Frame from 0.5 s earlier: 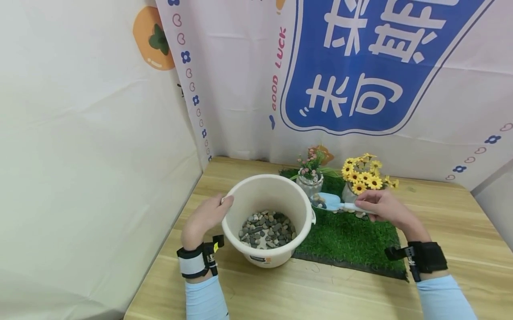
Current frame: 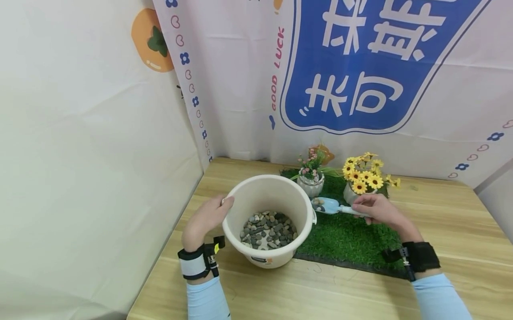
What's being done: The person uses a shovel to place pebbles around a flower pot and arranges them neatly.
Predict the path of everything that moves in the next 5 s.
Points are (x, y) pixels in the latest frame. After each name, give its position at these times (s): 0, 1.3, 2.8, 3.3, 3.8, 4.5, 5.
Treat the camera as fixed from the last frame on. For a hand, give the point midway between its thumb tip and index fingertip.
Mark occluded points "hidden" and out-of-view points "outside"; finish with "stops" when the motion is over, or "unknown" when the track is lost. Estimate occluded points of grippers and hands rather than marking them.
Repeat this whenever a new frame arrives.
light blue plastic shovel: (336, 207) (333, 206) (366, 197) (367, 195) (360, 189) (335, 185) (317, 196)
right hand: (344, 206) (337, 204) (376, 198) (389, 196) (383, 189) (356, 181) (332, 192)

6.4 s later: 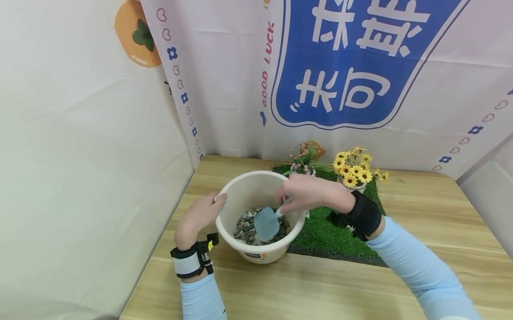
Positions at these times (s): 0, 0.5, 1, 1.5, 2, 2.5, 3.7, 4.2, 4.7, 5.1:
light blue plastic shovel: (271, 220) (275, 225) (272, 227) (259, 229) (253, 231) (251, 229) (263, 200) (282, 188) (292, 183) (301, 177)
scoopful of gray pebbles: hidden hidden hidden hidden hidden (239, 233) (239, 205) (257, 192) (267, 186) (276, 178)
right hand: (274, 212) (277, 214) (271, 216) (264, 224) (254, 225) (254, 221) (278, 190) (299, 181) (309, 177) (319, 173)

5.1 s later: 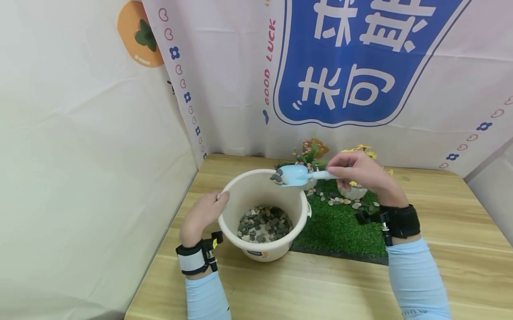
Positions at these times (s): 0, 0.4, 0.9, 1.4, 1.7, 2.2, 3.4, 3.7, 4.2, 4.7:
light blue plastic shovel: (303, 176) (313, 170) (326, 175) (326, 187) (325, 194) (322, 196) (327, 194) (333, 193) (346, 200) (388, 208)
scoopful of gray pebbles: (277, 177) (287, 169) (301, 172) (304, 184) (306, 190) hidden (311, 195) stops
right hand: (321, 172) (329, 168) (343, 173) (340, 187) (335, 192) (329, 194) (335, 192) (340, 191) (353, 199) (400, 210)

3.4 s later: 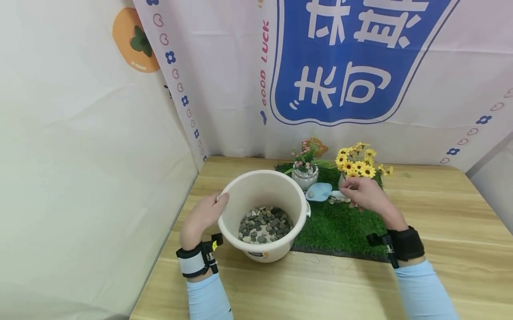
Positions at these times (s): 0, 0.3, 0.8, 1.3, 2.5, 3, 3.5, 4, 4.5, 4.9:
light blue plastic shovel: (326, 193) (332, 192) (345, 200) (387, 208) (415, 207) (424, 205) (424, 201) (426, 203) stops
right hand: (334, 190) (339, 190) (352, 197) (400, 207) (427, 218) stops

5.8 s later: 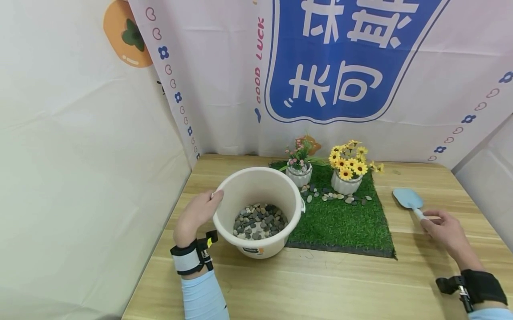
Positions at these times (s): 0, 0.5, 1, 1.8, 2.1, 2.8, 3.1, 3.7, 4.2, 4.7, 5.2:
left hand: (217, 193) (217, 193) (217, 193) (217, 194) (217, 194) (217, 195) (216, 197) (214, 202) (213, 205) (213, 203) (211, 201)
right hand: (415, 216) (414, 218) (414, 219) (397, 213) (376, 208) (339, 201) (327, 197) (303, 195) (290, 195) stops

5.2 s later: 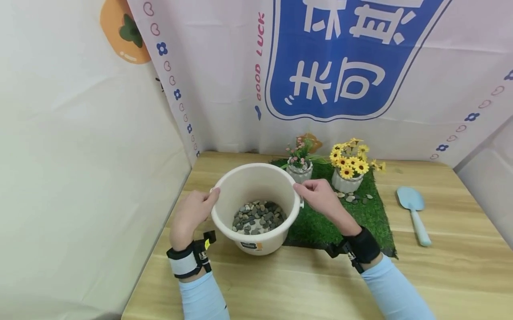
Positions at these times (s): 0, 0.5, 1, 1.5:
white plastic bucket of pebbles: (256, 209) (248, 197) (231, 188) (227, 186)
left hand: (210, 200) (199, 192) (187, 182) (185, 178)
right hand: (289, 192) (279, 179) (263, 172) (258, 170)

